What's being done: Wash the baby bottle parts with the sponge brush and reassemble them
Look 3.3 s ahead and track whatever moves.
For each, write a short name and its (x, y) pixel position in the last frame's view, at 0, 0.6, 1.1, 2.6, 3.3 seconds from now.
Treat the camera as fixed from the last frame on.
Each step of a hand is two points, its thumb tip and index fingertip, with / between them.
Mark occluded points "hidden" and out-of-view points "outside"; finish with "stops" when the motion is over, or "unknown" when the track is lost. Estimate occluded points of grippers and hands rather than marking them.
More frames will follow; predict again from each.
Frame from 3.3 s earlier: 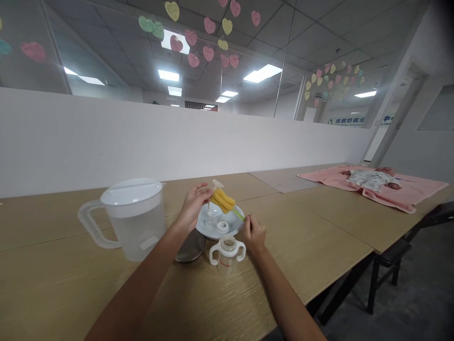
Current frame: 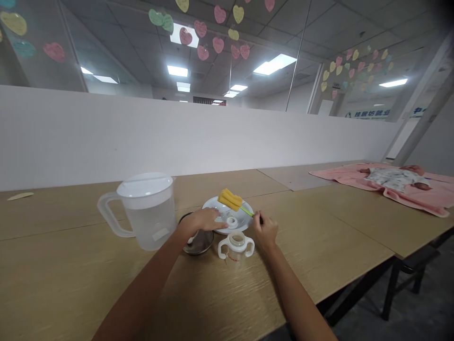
yellow sponge brush with green handle: (235, 202) (239, 200) (247, 194) (245, 199) (241, 210)
clear plastic bottle cap: hidden (221, 185) (223, 185) (231, 189) (234, 205)

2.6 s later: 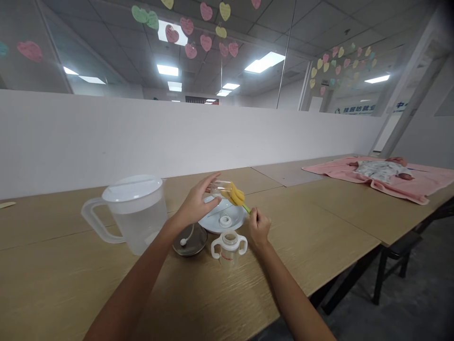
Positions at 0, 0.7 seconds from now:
yellow sponge brush with green handle: (238, 198) (233, 210)
clear plastic bottle cap: (220, 189) (223, 206)
left hand: (220, 198)/(221, 174) (234, 212)/(228, 207)

